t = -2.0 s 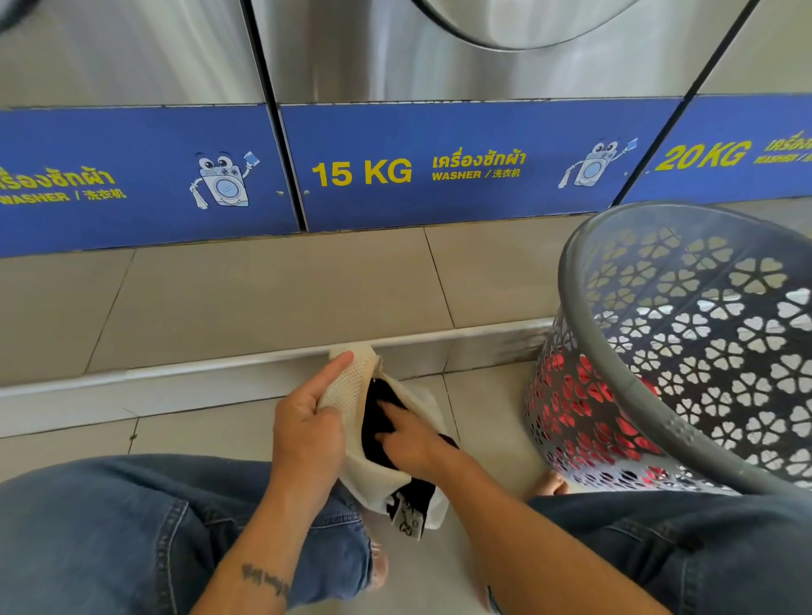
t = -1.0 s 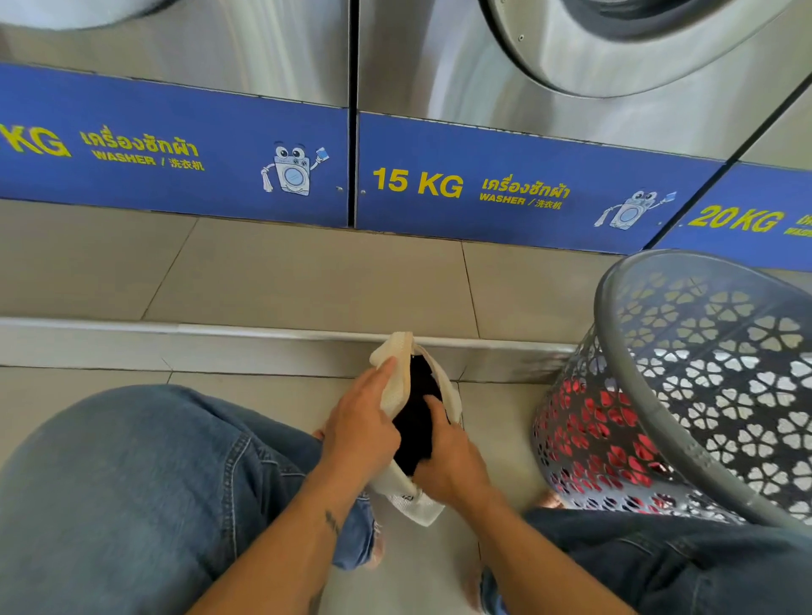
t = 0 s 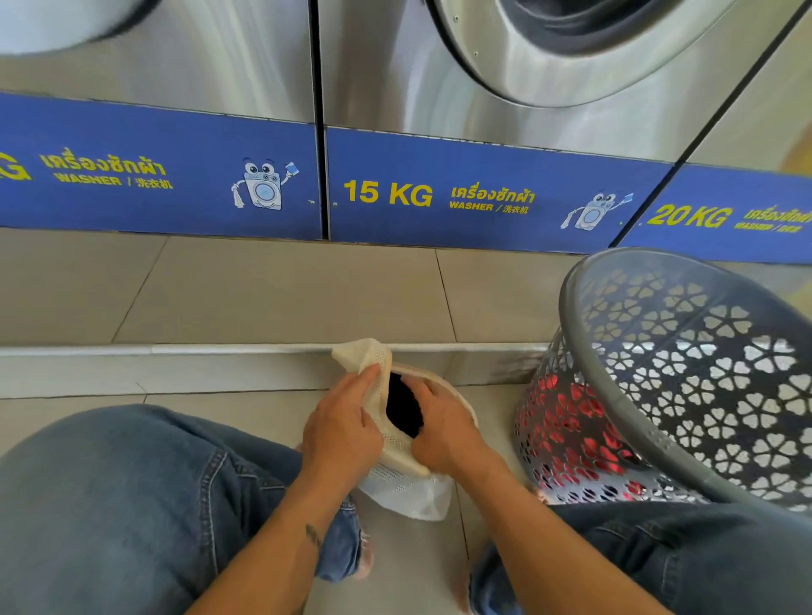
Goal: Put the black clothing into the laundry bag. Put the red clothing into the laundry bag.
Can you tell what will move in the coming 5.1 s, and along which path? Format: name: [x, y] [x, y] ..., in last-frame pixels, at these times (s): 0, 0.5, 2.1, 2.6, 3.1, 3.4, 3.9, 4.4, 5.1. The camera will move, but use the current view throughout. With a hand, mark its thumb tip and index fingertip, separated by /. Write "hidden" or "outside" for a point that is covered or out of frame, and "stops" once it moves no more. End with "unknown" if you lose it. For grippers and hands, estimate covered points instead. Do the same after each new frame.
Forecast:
white mesh laundry bag: [401, 441] [394, 454] [457, 410] [442, 375] [434, 390] [439, 409] [439, 436] [409, 445] [385, 435]
black clothing: [402, 406] [409, 432] [492, 412] [480, 408] [467, 415] [473, 406] [468, 409] [452, 442] hidden
red clothing: [571, 431] [571, 431] [571, 431] [595, 426] [593, 443] [604, 387] [638, 313] [570, 362] [440, 409]
left hand: [361, 410]/[377, 359] [374, 441]/[384, 384] [481, 362]/[490, 329] [468, 370]/[476, 340] [452, 379]/[461, 348] [445, 390]/[461, 350] [422, 383]/[445, 346] [391, 367]/[403, 334] [360, 370]/[386, 340]
right hand: [417, 441]/[408, 383] [419, 457]/[409, 407] [596, 407]/[588, 352] [540, 444]/[534, 395] [561, 404]/[550, 380] [607, 382]/[593, 340] [669, 327]/[665, 255] [451, 380]/[436, 353] [397, 436]/[383, 408]

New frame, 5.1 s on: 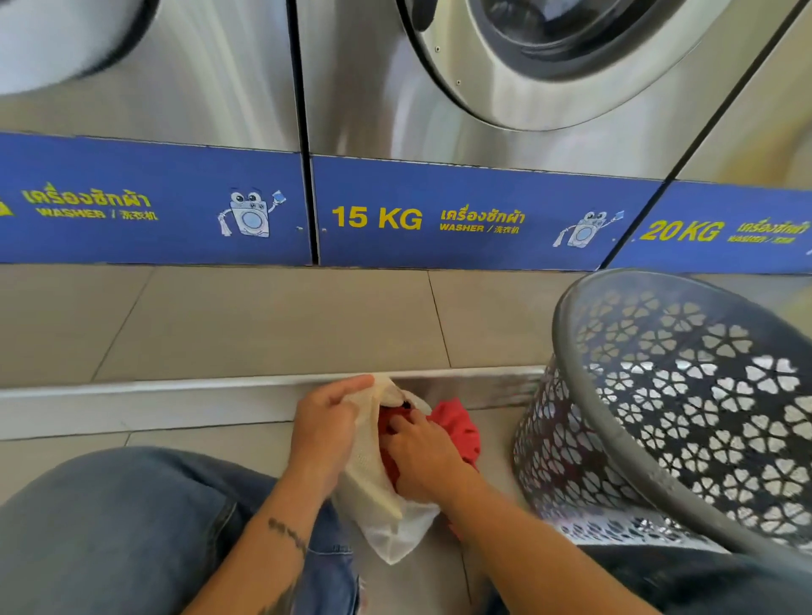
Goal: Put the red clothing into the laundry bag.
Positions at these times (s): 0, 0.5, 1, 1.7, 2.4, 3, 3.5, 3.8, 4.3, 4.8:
white mesh laundry bag: [374, 479] [383, 478] [369, 475] [353, 472] [350, 475] [342, 479] [342, 473] [341, 477] [342, 478] [350, 473]
red clothing: [434, 441] [442, 467] [404, 425] [391, 466] [386, 486] [379, 481] [363, 492] [365, 493] [364, 507] [376, 473]
left hand: [347, 409]/[374, 376] [374, 429]/[403, 404] [334, 406]/[355, 367] [328, 420]/[348, 382] [344, 418]/[365, 385] [333, 422]/[355, 392] [320, 418]/[344, 387] [318, 417]/[345, 391] [324, 424]/[353, 399] [312, 405]/[337, 387]
right hand: [389, 474]/[375, 443] [434, 440]/[453, 442] [393, 422]/[390, 387] [402, 432]/[431, 395] [372, 488]/[357, 474] [375, 471]/[391, 420] [366, 475]/[345, 447] [365, 476]/[345, 446] [361, 485]/[336, 456] [388, 463]/[394, 421]

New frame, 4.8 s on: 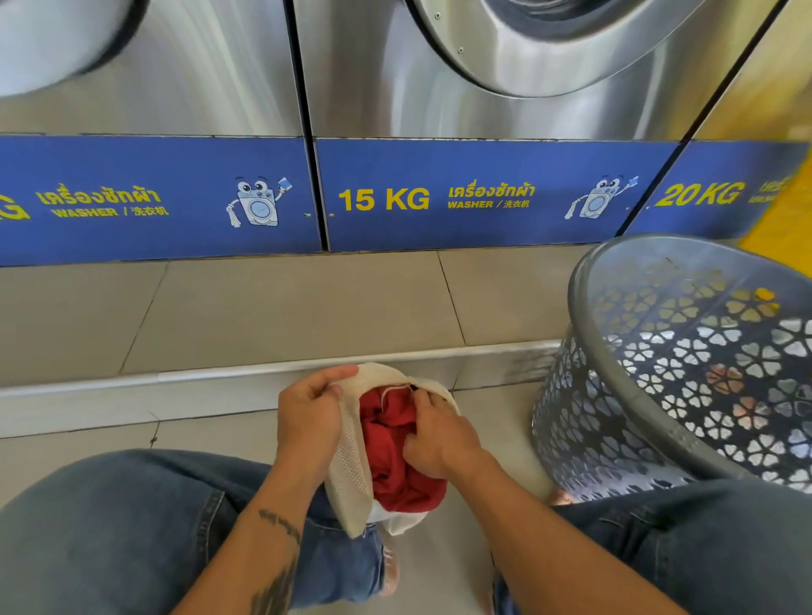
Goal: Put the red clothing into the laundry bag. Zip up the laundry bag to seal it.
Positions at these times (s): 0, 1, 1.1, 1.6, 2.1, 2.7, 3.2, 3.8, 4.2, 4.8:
white mesh laundry bag: [374, 450] [396, 457] [399, 456] [435, 512] [437, 509] [440, 492] [440, 503] stops
red clothing: [398, 450] [417, 493] [417, 485] [430, 447] [438, 461] [453, 449] [438, 463] [437, 476] [438, 500] [433, 506]
left hand: [333, 386]/[356, 367] [374, 483]/[351, 424] [370, 471]/[355, 419] [396, 427]/[390, 393] [366, 453]/[375, 462] [388, 419]/[401, 421] [377, 443]/[392, 447] [408, 434]/[396, 381] [385, 464]/[410, 460] [416, 420]/[415, 399]
right hand: [410, 440]/[414, 400] [460, 542]/[448, 485] [455, 527]/[445, 473] [455, 483]/[448, 460] [449, 523]/[460, 515] [435, 520]/[420, 487] [465, 461]/[448, 428] [434, 529]/[422, 461] [515, 445]/[507, 417] [470, 436]/[467, 437]

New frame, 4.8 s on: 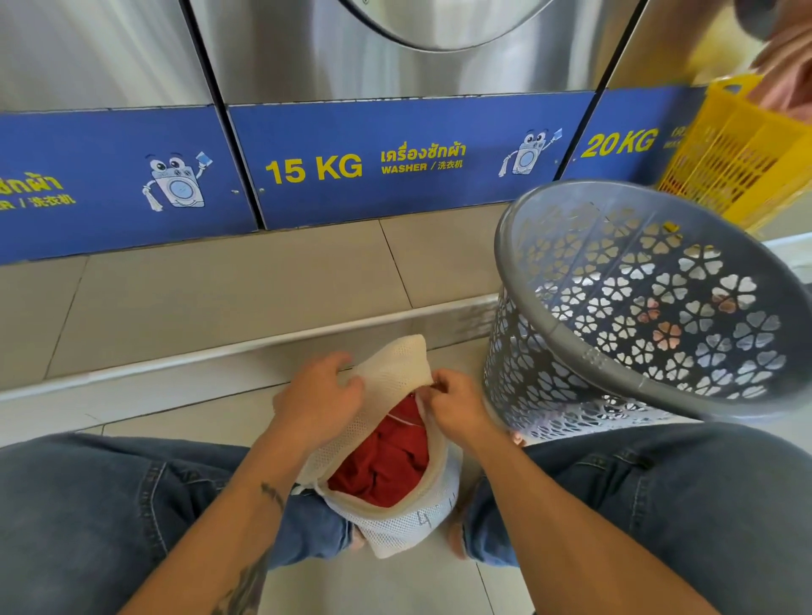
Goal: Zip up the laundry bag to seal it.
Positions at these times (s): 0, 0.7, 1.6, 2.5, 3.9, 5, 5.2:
white mesh laundry bag: [387, 457] [378, 482] [396, 449] [363, 453] [350, 432] stops
red clothing: [384, 457] [374, 488] [375, 459] hidden hidden hidden hidden
left hand: [358, 378]/[358, 360] [378, 408]/[395, 414] [386, 365]/[399, 368] [384, 419]/[392, 408] [379, 415]/[391, 416] [369, 421]/[385, 427] [384, 420]/[393, 422]
right hand: [417, 389]/[413, 390] [400, 403]/[396, 401] [436, 404]/[436, 403] [428, 434]/[420, 429] [413, 426]/[410, 425] [392, 462]/[385, 462] [392, 457]/[384, 458]

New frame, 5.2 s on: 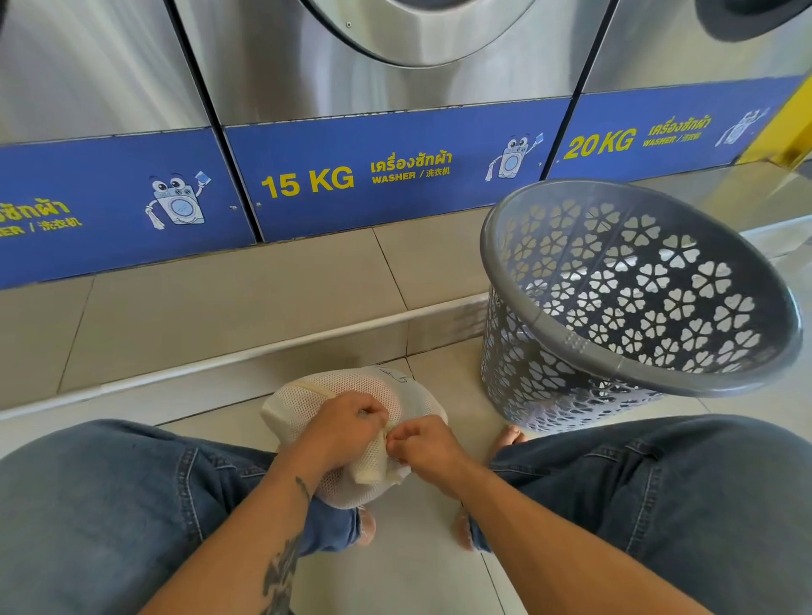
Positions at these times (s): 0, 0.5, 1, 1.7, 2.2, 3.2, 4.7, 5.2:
white mesh laundry bag: [355, 429] [356, 429] [355, 427] [357, 430] [359, 426] [359, 422] [359, 428] [411, 427]
left hand: [383, 415]/[392, 417] [380, 426]/[393, 414] [372, 420]/[384, 419] [361, 417]/[372, 412] [355, 399]/[363, 392] [357, 398]/[365, 388] [372, 420]/[385, 410] [399, 394]/[415, 397]
right hand: [393, 451]/[385, 451] [395, 443]/[381, 442] [391, 459]/[371, 435] [395, 474]/[365, 442] [373, 456]/[381, 460] [363, 443]/[372, 457] [418, 451]/[405, 453] [421, 446]/[414, 451]

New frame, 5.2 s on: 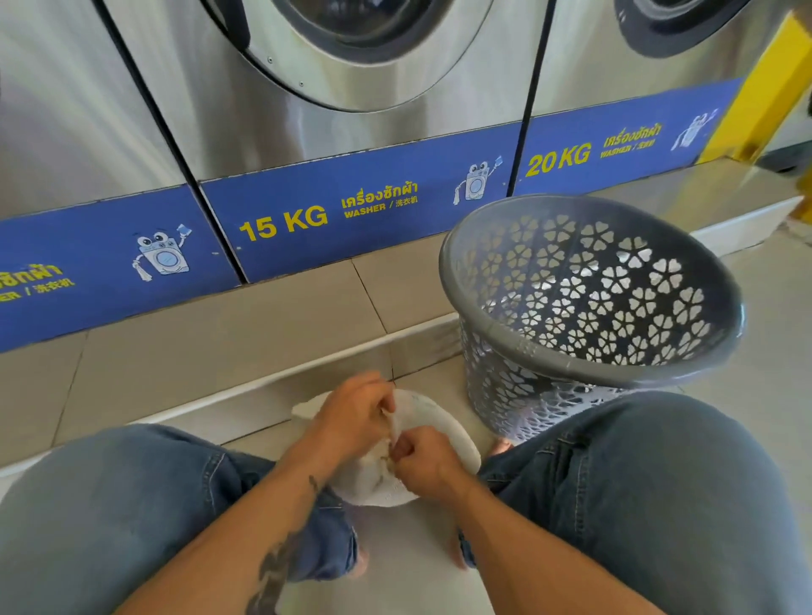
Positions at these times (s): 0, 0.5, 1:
white mesh laundry bag: [387, 446] [350, 465] [356, 463]
left hand: [371, 415]/[387, 416] [308, 432]/[300, 415] [344, 449]/[293, 428]
right hand: [401, 465]/[394, 471] [400, 431]/[419, 401] [369, 436]/[418, 411]

